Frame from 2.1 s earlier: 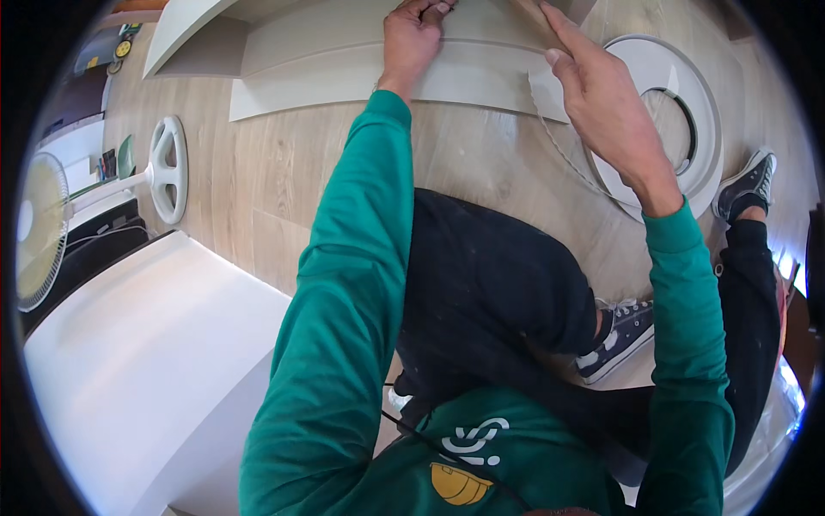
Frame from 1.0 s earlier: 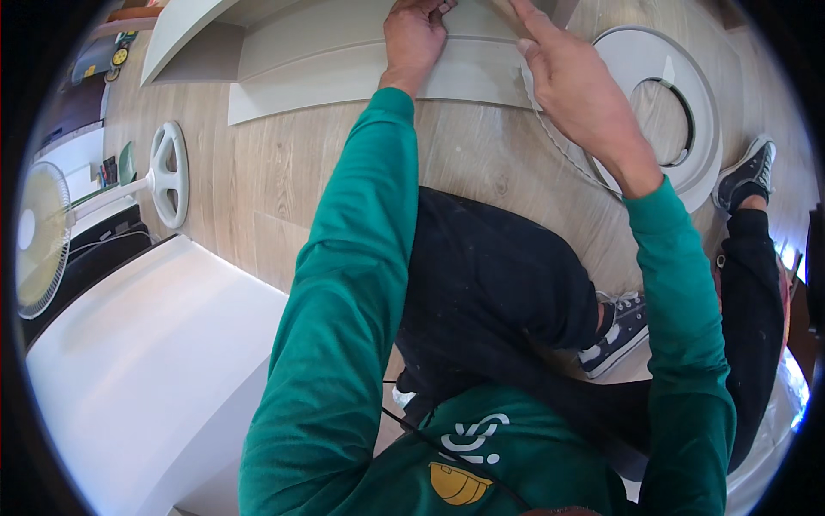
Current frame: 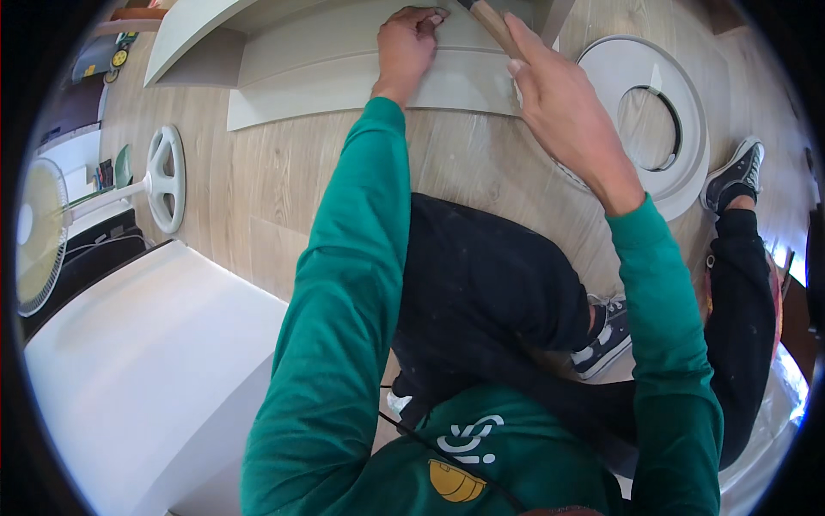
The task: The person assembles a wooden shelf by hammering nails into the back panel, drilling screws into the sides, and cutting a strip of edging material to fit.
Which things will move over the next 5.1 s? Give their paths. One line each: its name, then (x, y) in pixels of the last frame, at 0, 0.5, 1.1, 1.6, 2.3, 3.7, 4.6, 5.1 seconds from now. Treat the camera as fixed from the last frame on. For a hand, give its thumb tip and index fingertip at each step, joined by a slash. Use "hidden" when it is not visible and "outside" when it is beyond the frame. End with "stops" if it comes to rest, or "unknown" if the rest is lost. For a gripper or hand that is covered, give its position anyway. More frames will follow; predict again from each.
claw hammer with wooden handle: (491, 22) (545, 52) (524, 37) (482, 19) (555, 202) (552, 210) stops
thin metal nail: (441, 15) (440, 14) (447, 13) (444, 13) (361, 133) hidden hidden hidden
left hand: (429, 19)/(438, 9) (432, 16)/(440, 12) (432, 18)/(442, 11) (438, 22)/(444, 16) (363, 137)/(356, 132) (445, 90)/(438, 89) (425, 22)/(426, 22) (430, 24)/(436, 22)
right hand: (518, 64)/(511, 19) (570, 102)/(567, 63) (557, 85)/(551, 42) (513, 64)/(500, 24) (566, 236)/(576, 228) stops

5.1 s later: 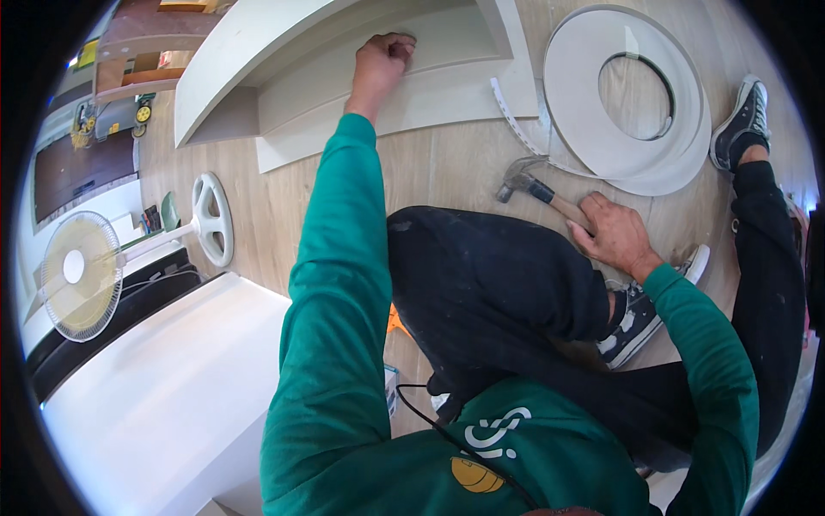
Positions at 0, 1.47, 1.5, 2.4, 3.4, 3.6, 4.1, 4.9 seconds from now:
claw hammer with wooden handle: (561, 205) (552, 244) (552, 244) (552, 244) (533, 199) stops
small metal screw: hidden (450, 138) (452, 137) (471, 139) hidden hidden hidden hidden
left hand: (406, 49)/(412, 45) (428, 154)/(456, 139) (432, 153)/(457, 139) (457, 136)/(468, 140) (409, 48)/(405, 50) stops
right hand: (575, 226)/(590, 215) (469, 137)/(460, 130) (469, 136)/(461, 130) (484, 127)/(481, 145) (540, 194)/(542, 179) (541, 193)/(541, 178) (541, 194)/(540, 178) (546, 198)/(544, 180)

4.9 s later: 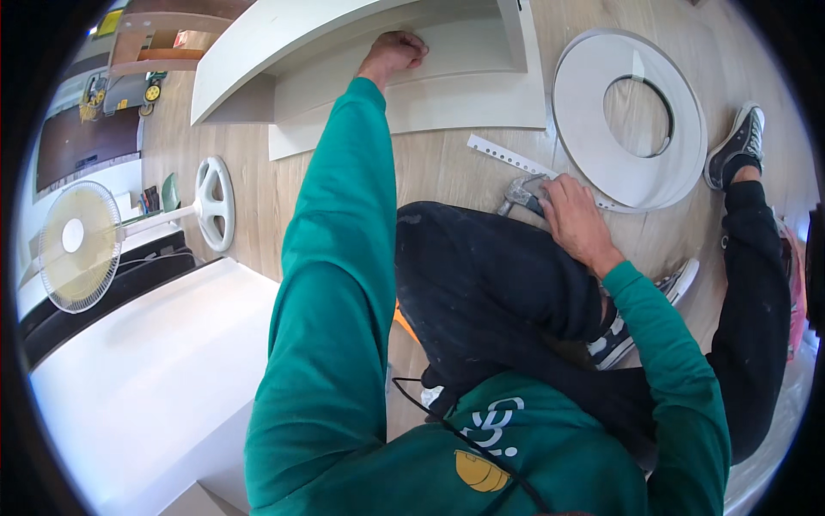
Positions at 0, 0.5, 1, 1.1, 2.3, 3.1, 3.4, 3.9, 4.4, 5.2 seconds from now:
claw hammer with wooden handle: (538, 206) (541, 206) (522, 207) (549, 202) (467, 49) (456, 37) (453, 49) (550, 186) (530, 209) (454, 46)
left hand: (429, 51)/(422, 52) (423, 52)/(429, 26) (405, 64)/(390, 62) (429, 52)/(418, 54) (457, 71)/(408, 49) (454, 69)/(407, 48) (458, 69)/(411, 47) (454, 73)/(436, 49) (449, 73)/(436, 48) (463, 73)/(409, 56)
right hand: (547, 204)/(547, 187) (550, 204)/(550, 188) (530, 210)/(534, 196) (551, 214)/(557, 199) (479, 55)/(494, 49) (470, 44)/(486, 38) (468, 56)/(485, 50) (553, 199)/(565, 194) (537, 223)/(549, 220) (473, 55)/(475, 43)

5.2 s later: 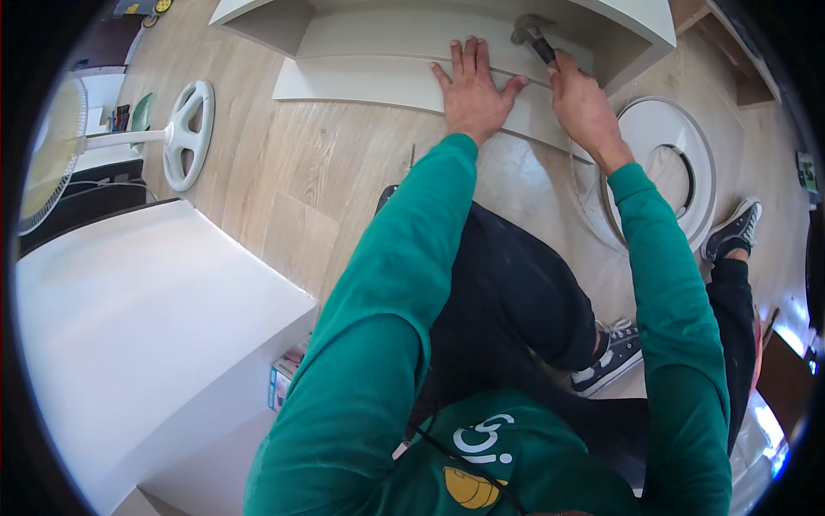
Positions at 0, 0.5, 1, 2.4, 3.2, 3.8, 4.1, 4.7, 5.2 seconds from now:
claw hammer with wooden handle: (547, 54) (538, 56) (557, 75) (623, 218) (601, 229) (576, 116) (553, 101) (575, 130) (600, 231)
beige wooden shelf unit: (445, 32) (445, 32) (445, 32) (434, 72) (446, 73) (439, 84) (437, 67) stops
left hand: (527, 80)/(478, 41) (527, 79)/(479, 39) (517, 75)/(473, 39) (272, 89)/(291, 78) (519, 120)/(518, 90) (519, 121)/(483, 73) (521, 120)/(483, 71) (521, 121)/(497, 72) (510, 112)/(516, 83)
right hand: (555, 70)/(557, 59) (550, 75)/(553, 67) (564, 90)/(569, 87) (619, 227)/(625, 231) (601, 243)/(610, 244) (580, 138)/(583, 111) (564, 122)/(562, 95) (579, 152)/(585, 129) (601, 239)/(606, 235)

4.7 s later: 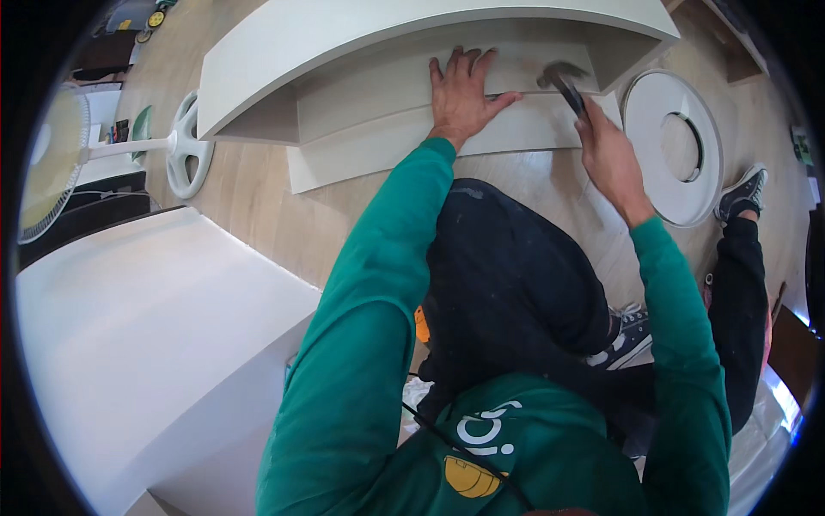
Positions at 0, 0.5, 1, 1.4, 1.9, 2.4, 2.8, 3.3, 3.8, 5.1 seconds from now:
claw hammer with wooden handle: (575, 101) (608, 202) (615, 194) (624, 198) (637, 224) (652, 265) (634, 228) stops
orange cordless drill: (421, 325) (421, 325) (421, 325) (421, 325) (421, 325) (359, 358) hidden (685, 246) (624, 74) (579, 40)
left hand: (520, 99)/(491, 52) (508, 92)/(512, 62) (520, 88)/(521, 61) (435, 95)/(424, 74) (397, 229)/(377, 204) (369, 291)/(346, 269) (372, 371)/(278, 349) (584, 169)/(620, 170) (514, 65)/(500, 45) (493, 54)/(493, 24)
right hand: (582, 123)/(585, 100) (612, 214)/(617, 211) (621, 207)/(625, 198) (627, 213)/(638, 207) (636, 225)/(648, 218) (622, 234)/(629, 222) (569, 325)/(505, 326) (657, 279)/(649, 252) (621, 110)/(633, 86) (573, 72)/(590, 65)

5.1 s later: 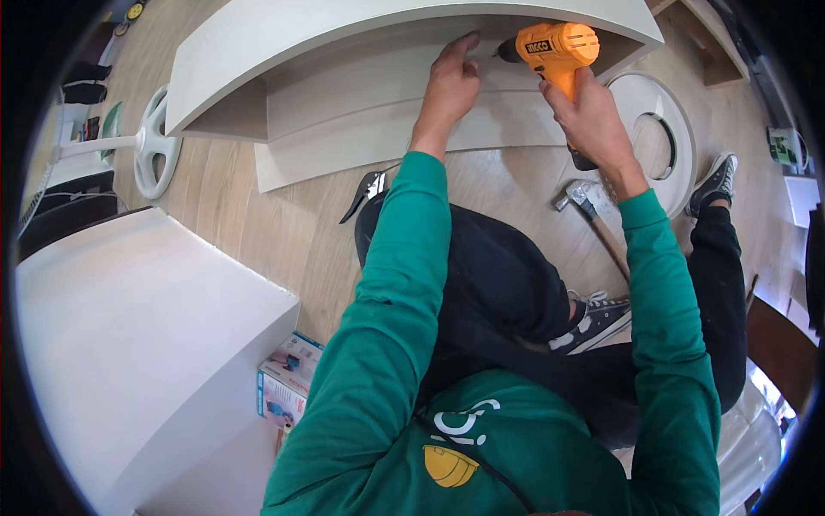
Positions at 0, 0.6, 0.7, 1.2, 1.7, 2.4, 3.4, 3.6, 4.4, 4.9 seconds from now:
orange cordless drill: (556, 54) (551, 50) (549, 63) (570, 52) (579, 120) (583, 103) (572, 54) (568, 53) (586, 74) (592, 95)
left hand: (470, 62)/(473, 33) (481, 68)/(478, 34) (513, 60)/(503, 21) (590, 61)/(566, 17) (590, 79)/(574, 27) (510, 30)/(513, 41) (515, 27)/(522, 23) (511, 26)/(518, 22) (509, 21)/(511, 17) (500, 19)/(504, 19)
right hand: (547, 84)/(563, 77) (545, 84)/(561, 79) (538, 83)/(557, 87) (551, 73)/(550, 78) (548, 78)/(549, 81) (542, 74)/(547, 63) (545, 73)/(561, 74) (540, 69)/(548, 52) (542, 65)/(554, 60) (535, 59)/(546, 60)

